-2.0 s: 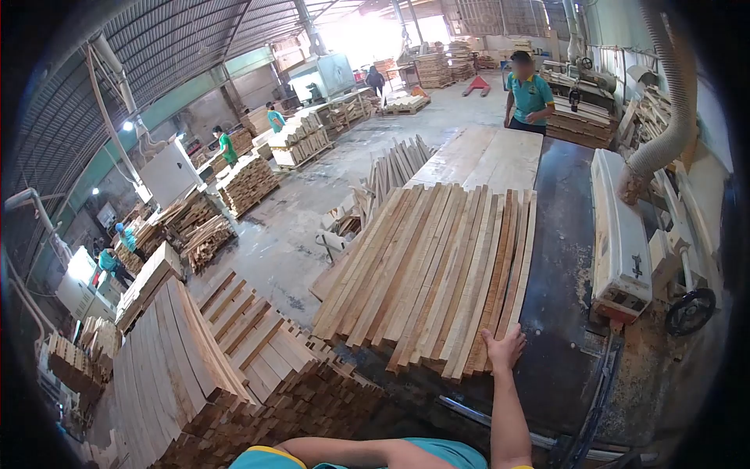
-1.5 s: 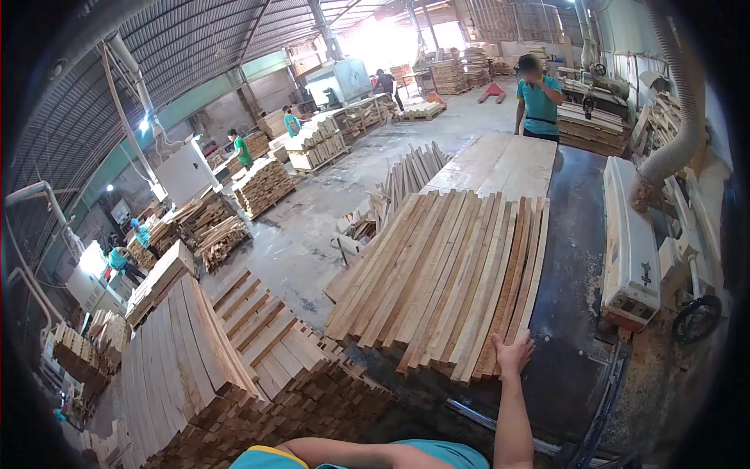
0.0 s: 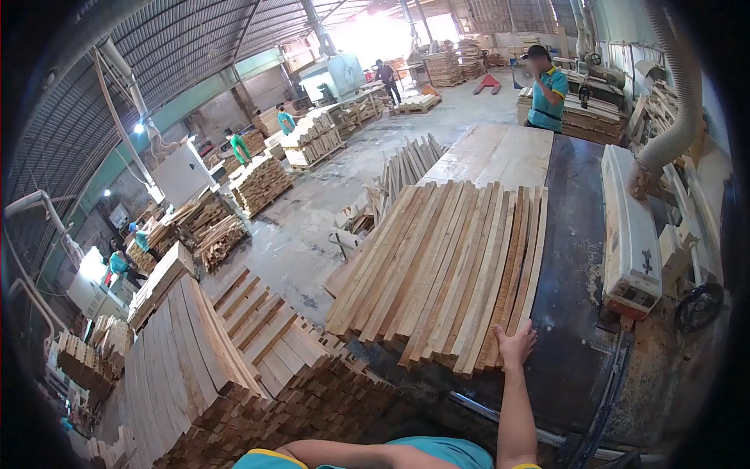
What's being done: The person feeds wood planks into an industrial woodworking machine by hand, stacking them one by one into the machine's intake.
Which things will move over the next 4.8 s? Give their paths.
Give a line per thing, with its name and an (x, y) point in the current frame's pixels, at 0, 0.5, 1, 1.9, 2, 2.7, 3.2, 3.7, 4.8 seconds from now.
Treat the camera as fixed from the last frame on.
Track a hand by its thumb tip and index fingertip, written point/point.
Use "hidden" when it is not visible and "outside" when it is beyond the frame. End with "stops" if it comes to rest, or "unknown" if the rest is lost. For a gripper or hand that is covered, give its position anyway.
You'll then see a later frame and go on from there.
pale curved wood plank: (539, 254) (539, 254) (539, 254) (539, 254) (539, 254) (536, 259) (545, 284) (539, 325) (589, 442)
left hand: outside (228, 434)/(389, 455) (282, 429)/outside (380, 390)/(405, 456) (356, 399)/(398, 457) (233, 357)/(340, 373) (294, 340)/(355, 346) (407, 363)/(440, 393) (567, 460)/(568, 435)

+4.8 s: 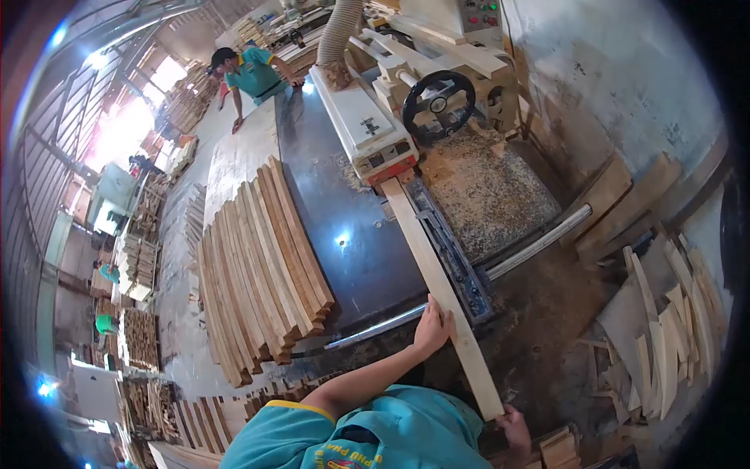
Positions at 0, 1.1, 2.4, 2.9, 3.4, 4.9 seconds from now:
pale curved wood plank: (441, 287) (341, 200) (237, 112) stops
tan curved wood plank: (298, 230) (298, 230) (311, 223) (332, 256) (396, 295) (407, 240)
left hand: (451, 311)/(429, 295) (410, 224)/(391, 214) (352, 282)/(336, 267) (373, 316)/(375, 306) (414, 316)/(393, 296) (415, 229)/(393, 213)
right hand: (497, 415)/(497, 409) (458, 329)/(447, 348) (439, 342)/(436, 346) (414, 339)/(416, 328) (490, 401)/(494, 396) (464, 333)/(452, 350)

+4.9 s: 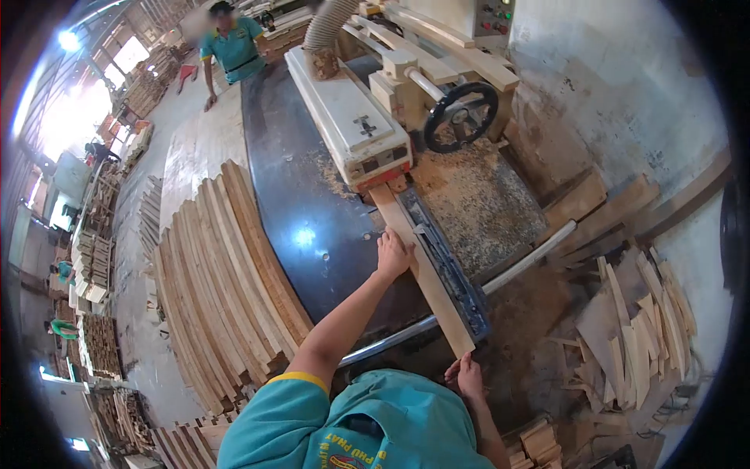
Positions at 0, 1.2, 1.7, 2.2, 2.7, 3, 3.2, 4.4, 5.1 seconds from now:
tan curved wood plank: (422, 267) (213, 94) stops
tan curved wood plank: (262, 249) (265, 242) (306, 282) (386, 324) (442, 330) (444, 323) (436, 307) (291, 313) (291, 313)
brown curved wood plank: (252, 253) (252, 253) (252, 253) (252, 253) (252, 253) (252, 253) (252, 253) (252, 253) (269, 257)
left hand: (412, 245)/(388, 226) (326, 301)/(302, 287) (375, 346)/(355, 333) (402, 322)/(386, 310) (448, 330)/(429, 308) (448, 314)/(424, 294) (442, 297)/(416, 278) (359, 316)/(369, 316) (314, 327)/(324, 328)
right hand: (466, 351)/(453, 367) (459, 343)/(443, 356) (417, 361)/(416, 354) (482, 399)/(484, 392) (499, 417)/(500, 410) (496, 411)/(499, 401) (490, 401)/(494, 389) (446, 336)/(434, 349) (436, 356)/(427, 368)

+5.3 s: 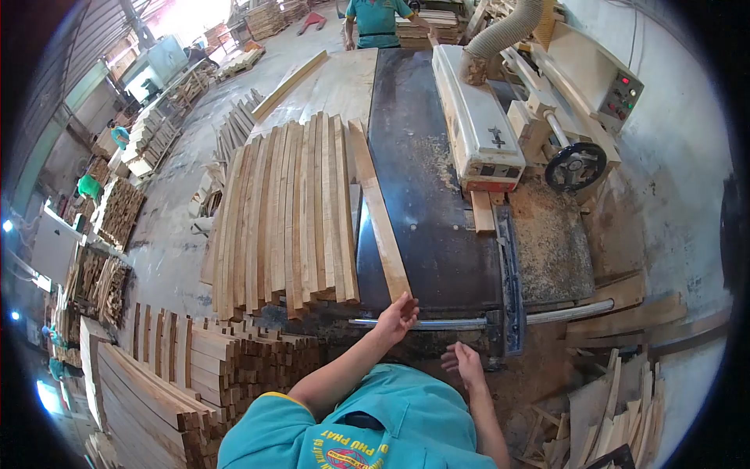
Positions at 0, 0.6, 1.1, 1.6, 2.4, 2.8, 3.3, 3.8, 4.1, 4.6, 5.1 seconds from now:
brown curved wood plank: (379, 211) (394, 237) (416, 253) (494, 309) (538, 294) (539, 254) (527, 224) (486, 221) (456, 209) stops
left hand: (402, 292)/(410, 299) (430, 339)/(422, 349) (421, 297)/(405, 295) (471, 335)/(459, 311) (499, 313)/(485, 287) (496, 271)/(482, 245) (486, 231)/(473, 214) (379, 297)/(393, 297) (348, 302)/(354, 294) (353, 296)/(356, 290) (361, 284)/(374, 278)
right hand: (460, 343)/(449, 349) (459, 347)/(461, 338) (459, 347)/(456, 342) (487, 432)/(488, 428) (492, 422)/(488, 419) (495, 381)/(484, 382) (497, 336)/(476, 344) (495, 288)/(476, 299) (496, 285)/(472, 297) (483, 305)/(459, 314) (477, 304)/(453, 314)

